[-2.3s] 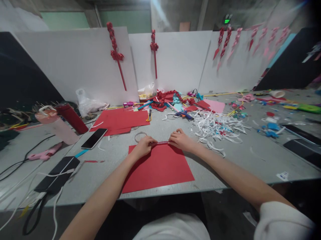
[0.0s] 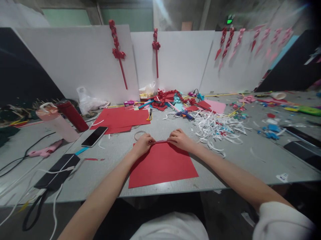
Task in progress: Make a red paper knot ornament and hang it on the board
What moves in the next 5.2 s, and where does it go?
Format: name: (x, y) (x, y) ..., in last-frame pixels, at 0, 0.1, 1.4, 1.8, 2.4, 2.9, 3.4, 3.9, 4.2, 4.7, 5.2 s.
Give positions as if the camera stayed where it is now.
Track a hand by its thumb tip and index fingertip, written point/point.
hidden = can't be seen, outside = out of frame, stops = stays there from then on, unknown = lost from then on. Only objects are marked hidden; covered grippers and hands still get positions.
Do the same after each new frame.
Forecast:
right hand: (168, 141)/(168, 142) (168, 141)/(168, 142) (173, 141)/(173, 142) (174, 139)/(174, 140) (174, 139)/(174, 141) (175, 138)/(174, 140) (175, 139)/(175, 140) (175, 139)/(175, 140) (173, 139)/(171, 141) (167, 140)/(168, 141) (168, 140)/(169, 141)

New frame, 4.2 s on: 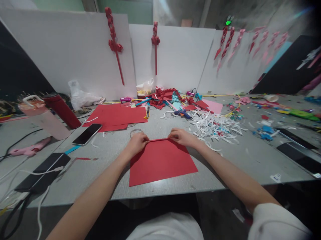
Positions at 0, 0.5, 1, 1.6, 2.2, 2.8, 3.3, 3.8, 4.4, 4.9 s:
left hand: (148, 141)/(149, 142) (148, 140)/(150, 142) (149, 141)/(151, 143) (150, 141)/(152, 143) (151, 140)/(153, 141) (147, 141)/(152, 143) (146, 141)/(149, 144) (145, 142)/(149, 146) (144, 143)/(148, 147) (144, 146)/(148, 148)
right hand: (171, 138)/(169, 140) (164, 139)/(166, 140) (165, 140)/(166, 141) (163, 140)/(165, 140) (163, 140)/(163, 140) (163, 139)/(164, 140) (164, 139)/(165, 141) (170, 134)/(167, 135) (163, 141)/(163, 144) (163, 143)/(164, 145)

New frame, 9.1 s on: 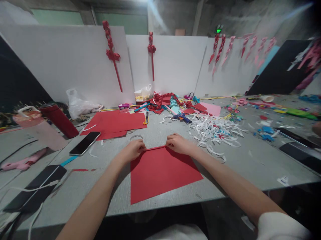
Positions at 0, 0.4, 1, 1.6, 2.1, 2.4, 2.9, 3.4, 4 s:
left hand: (145, 149)/(145, 153) (144, 149)/(146, 152) (144, 150)/(146, 151) (144, 149)/(148, 150) (151, 150)/(151, 154) (151, 150)/(151, 153) (152, 151)/(152, 153) (151, 153)/(151, 153) (152, 150)/(152, 154)
right hand: (169, 145)/(169, 148) (169, 145)/(169, 148) (169, 146)/(168, 148) (168, 146)/(167, 147) (166, 148)/(166, 149) (166, 149)/(166, 149) (164, 149)/(165, 150) stops

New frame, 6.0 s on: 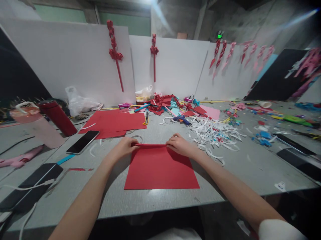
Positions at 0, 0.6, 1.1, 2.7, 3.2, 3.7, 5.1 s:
red paper sheet: (161, 166) (160, 177) (160, 169) (163, 166) (165, 154) stops
left hand: (140, 147)/(140, 148) (149, 152)/(150, 156) (146, 148)/(145, 151) unknown
right hand: (167, 146)/(167, 148) (163, 150)/(163, 151) (166, 148)/(166, 150) (169, 146)/(170, 149) (173, 140)/(174, 142) (171, 140)/(172, 141) (170, 142)/(171, 141)

